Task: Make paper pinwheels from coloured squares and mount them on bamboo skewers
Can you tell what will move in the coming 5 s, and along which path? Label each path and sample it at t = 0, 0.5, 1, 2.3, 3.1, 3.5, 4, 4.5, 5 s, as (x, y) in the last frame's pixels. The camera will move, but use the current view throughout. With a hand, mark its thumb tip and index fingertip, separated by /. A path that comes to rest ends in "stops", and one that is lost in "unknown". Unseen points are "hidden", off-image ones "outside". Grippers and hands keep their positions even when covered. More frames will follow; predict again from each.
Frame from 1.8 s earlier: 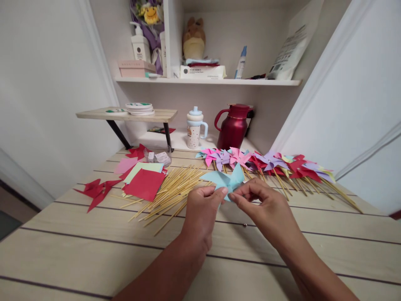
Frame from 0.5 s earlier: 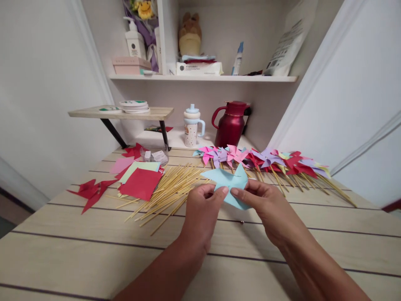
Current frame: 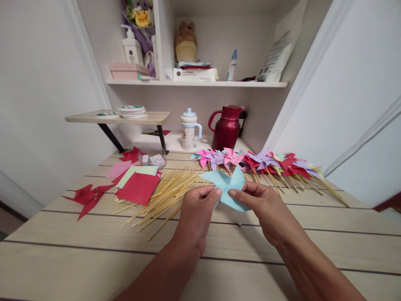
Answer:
left hand: (226, 188)/(227, 193) (229, 189)/(225, 189) (223, 188)/(219, 193) (224, 190)/(223, 196) (229, 191)/(228, 198) (226, 188)/(229, 199) (230, 192)/(224, 198) (223, 191)/(219, 196) (228, 193)/(224, 197)
right hand: (228, 190)/(234, 198) (230, 189)/(232, 195) (240, 181)/(239, 174) (231, 191)/(236, 195) (231, 192)/(233, 193) (232, 191)/(234, 195) (231, 191)/(235, 197) (252, 175)/(248, 165) (230, 190)/(227, 180)

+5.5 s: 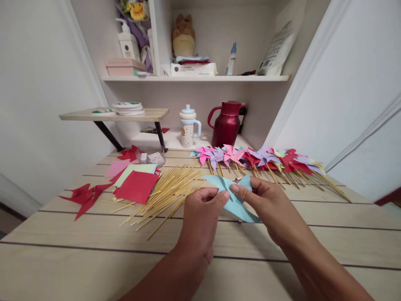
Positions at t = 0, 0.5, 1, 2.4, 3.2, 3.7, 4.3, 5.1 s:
light blue paper pinwheel: (231, 195) (233, 193) (233, 193) (213, 182) (213, 184) (213, 185) (215, 185) (218, 187)
small metal thumbtack: (240, 222) (240, 222) (240, 222) (240, 222) (240, 220) (238, 219) (238, 220) (248, 219)
left hand: (231, 192)/(228, 197) (231, 189)/(228, 191) (234, 193)/(232, 197) (216, 183)/(210, 185) (215, 183)/(210, 187) (216, 185)/(210, 189) (217, 188)/(211, 192) (220, 189)/(213, 193)
right hand: (231, 186)/(235, 195) (231, 184)/(240, 196) (231, 183)/(237, 195) (252, 170)/(247, 176) (242, 222)/(240, 221) (241, 220)/(240, 221) (241, 221)/(240, 223) (246, 217)/(247, 221)

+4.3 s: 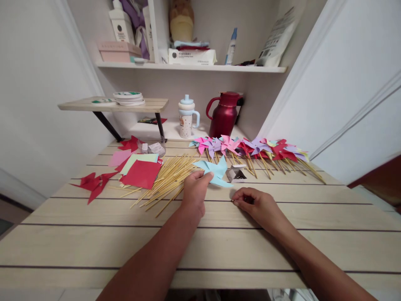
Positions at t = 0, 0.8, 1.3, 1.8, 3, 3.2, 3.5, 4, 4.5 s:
light blue paper pinwheel: (214, 171) (216, 173) (216, 168) (216, 166) (225, 170) (226, 171) (227, 171) (231, 174) (235, 176)
small metal thumbtack: (232, 200) (241, 198) (234, 171) (225, 172) (226, 175) (227, 175) (228, 175) (229, 175) (231, 175)
left hand: (216, 173)/(210, 177) (218, 174)/(212, 178) (214, 170)/(211, 173) (213, 167)/(212, 172) (220, 170)/(220, 175) (222, 172)/(221, 177) (223, 172)/(223, 177) (222, 174)/(227, 177) (221, 179)/(232, 177)
right hand: (235, 201)/(234, 202) (240, 197)/(240, 200) (236, 171)/(235, 175) (225, 171)/(227, 174) (228, 175)/(227, 179) (230, 176)/(229, 179) (230, 176)/(229, 178) (231, 176)/(231, 179) (235, 178)/(235, 179)

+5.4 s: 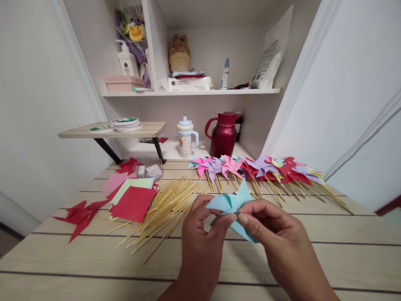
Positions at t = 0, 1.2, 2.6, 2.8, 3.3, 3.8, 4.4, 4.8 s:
light blue paper pinwheel: (234, 209) (203, 199) (226, 205) (226, 212) (230, 209) (223, 210) (220, 204) (221, 208)
small metal thumbtack: (237, 214) (222, 225) hidden hidden hidden hidden (221, 229) (221, 229)
left hand: (230, 212)/(228, 218) (203, 202)/(201, 209) (226, 207)/(221, 228) (226, 209)/(225, 221) (230, 209)/(230, 218) (220, 206)/(219, 214) (220, 205)/(216, 218) (225, 207)/(221, 219)
right hand: (238, 215)/(239, 216) (230, 229)/(229, 232) (236, 204)/(236, 193) (236, 204)/(238, 211) (238, 201)/(240, 202) (257, 196)/(250, 192) (226, 218)/(228, 219) (230, 213)/(234, 219)

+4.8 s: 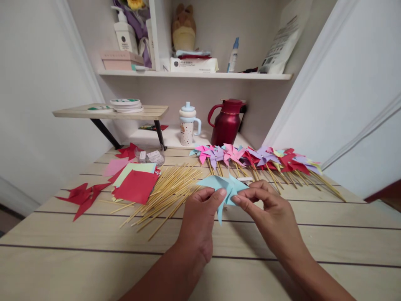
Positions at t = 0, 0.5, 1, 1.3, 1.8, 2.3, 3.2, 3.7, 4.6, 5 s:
light blue paper pinwheel: (226, 191) (227, 191) (224, 190) (229, 194) (230, 196) (233, 199) (236, 202) (234, 201) stops
left hand: (230, 188)/(226, 201) (231, 191)/(227, 204) (222, 189)/(217, 201) (228, 189)/(226, 194) (230, 192)/(227, 201) (231, 195)/(228, 205) (233, 197)/(229, 207) (232, 196)/(226, 206) (235, 199)/(235, 207) (234, 199)/(232, 207)
right hand: (234, 195)/(237, 201) (232, 197)/(238, 205) (257, 182)/(252, 182) (240, 190)/(234, 188) (241, 199)/(240, 173) (248, 199)/(246, 196) (244, 200)/(245, 204) (243, 202)/(246, 205) (241, 202)/(249, 209) (239, 201)/(246, 206)

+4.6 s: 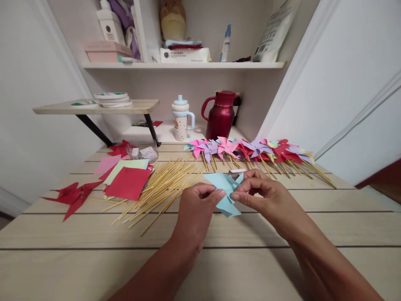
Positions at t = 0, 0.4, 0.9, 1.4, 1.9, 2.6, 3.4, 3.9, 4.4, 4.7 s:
light blue paper pinwheel: (227, 192) (225, 190) (224, 192) (227, 195) (230, 195) (231, 195) (213, 181) (216, 181) (221, 182) (222, 183)
left hand: (225, 191)/(225, 199) (224, 191)/(223, 199) (222, 189)/(219, 197) (226, 193)/(226, 200) (231, 191)/(230, 199) (233, 194)/(228, 203) (211, 179)/(205, 190) (216, 181)/(211, 192) (220, 184)/(217, 192) (222, 185)/(219, 193)
right hand: (231, 193)/(239, 200) (229, 193)/(237, 197) (234, 183)/(234, 162) (229, 187)/(228, 180) (231, 187)/(233, 185) (231, 186)/(231, 180) (223, 198)/(221, 192) (224, 193)/(226, 198) (226, 190)/(230, 196) (227, 190)/(231, 197)

